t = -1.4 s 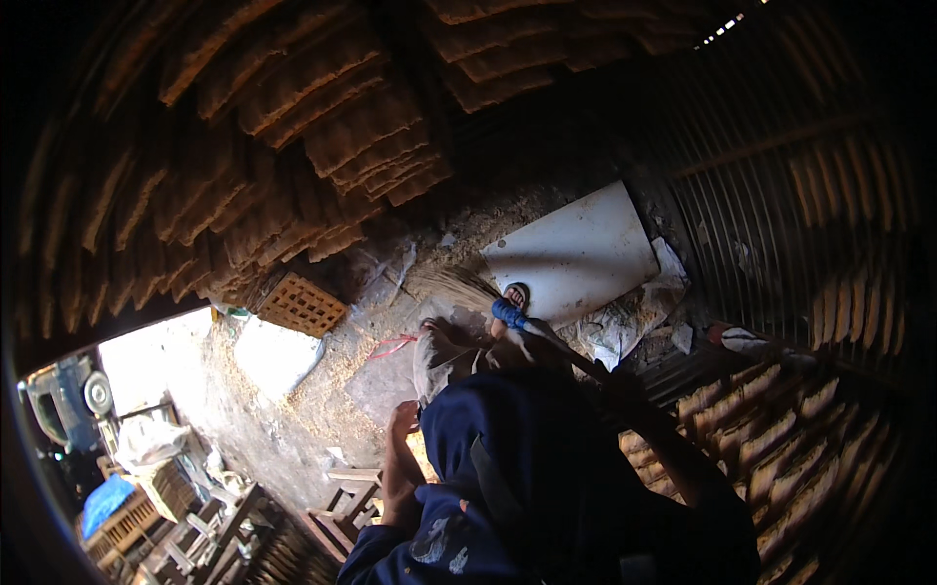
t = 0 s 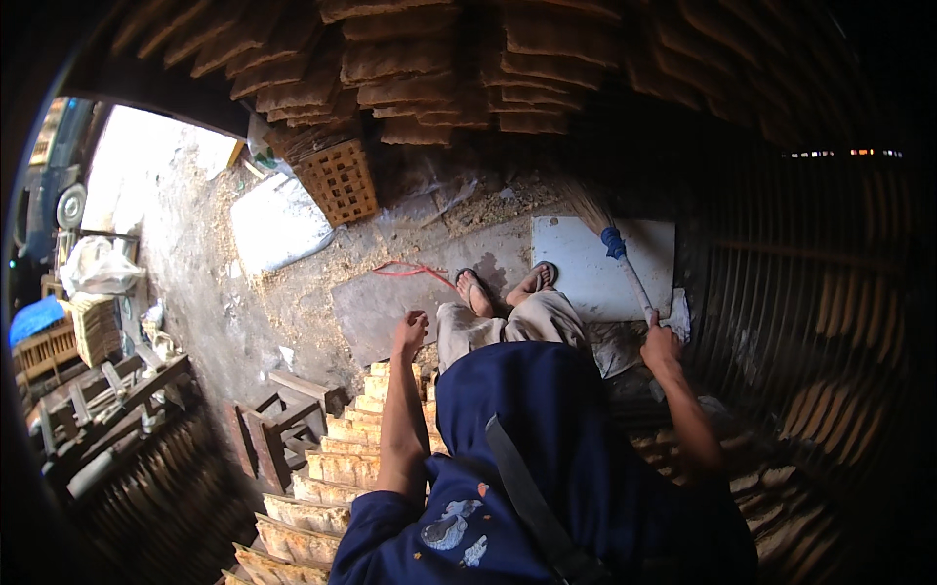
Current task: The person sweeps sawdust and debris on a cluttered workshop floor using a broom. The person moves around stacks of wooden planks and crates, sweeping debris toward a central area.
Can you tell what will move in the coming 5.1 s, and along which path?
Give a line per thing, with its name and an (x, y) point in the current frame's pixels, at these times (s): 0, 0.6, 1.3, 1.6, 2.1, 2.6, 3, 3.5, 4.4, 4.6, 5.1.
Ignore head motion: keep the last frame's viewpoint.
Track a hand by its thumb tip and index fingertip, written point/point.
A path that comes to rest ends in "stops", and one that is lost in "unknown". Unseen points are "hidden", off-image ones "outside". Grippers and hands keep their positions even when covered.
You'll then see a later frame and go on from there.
straw broom with blue collar and white handle: (621, 257) (512, 268) (510, 270) (484, 271) (525, 243) (420, 302) (492, 271) (433, 284) (586, 262) (501, 278) (349, 294)
left hand: (424, 315)/(425, 314) (426, 320)/(428, 320) (414, 322)/(414, 322) (415, 317)/(416, 317) (415, 327)/(416, 326) (416, 331)/(416, 331) (415, 337)/(416, 337) (417, 315)/(417, 315) (427, 343)/(423, 346) (402, 339)/(403, 339) (371, 348)/(374, 346)
right hand: (650, 345)/(658, 310) (599, 336)/(591, 305) (572, 334)/(575, 310) (572, 333)/(562, 305) (605, 328)/(600, 292) (517, 332)/(500, 306) (588, 335)/(580, 305) (523, 327)/(508, 300) (641, 340)/(640, 304) (578, 339)/(566, 305) (434, 306)/(421, 282)

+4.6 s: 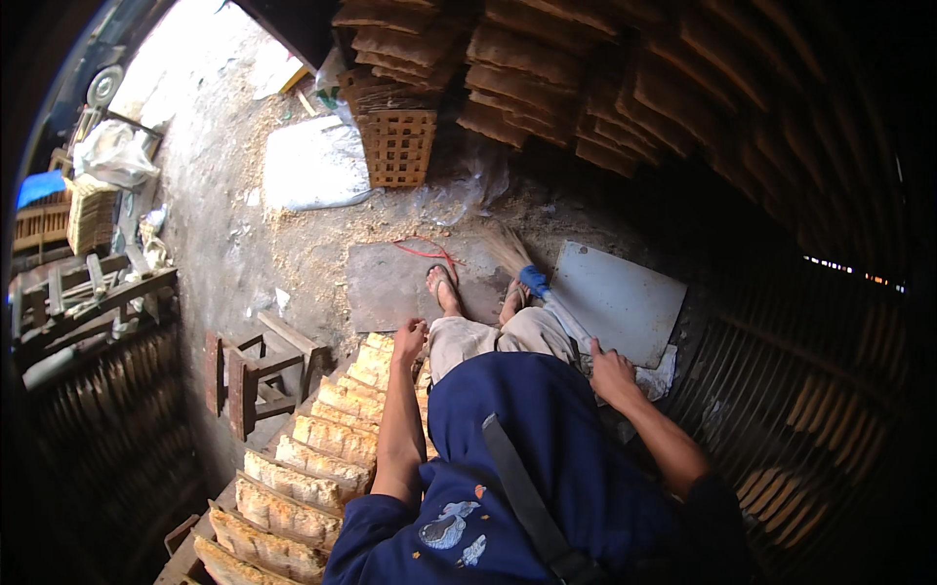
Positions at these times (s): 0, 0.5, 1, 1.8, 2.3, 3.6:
straw broom with blue collar and white handle: (548, 295) (400, 266) (491, 243) (311, 215) (397, 219) (426, 252)
left hand: (424, 323)/(424, 322) (390, 322)/(392, 321) (385, 336)/(388, 335) (487, 357)/(489, 356) (441, 336)/(443, 334) (540, 250)/(539, 255)
right hand: (601, 372)/(598, 338) (491, 306)/(480, 279) (594, 260)/(573, 232) (375, 154)/(347, 159) (424, 137)/(414, 149) (384, 188)/(392, 203)

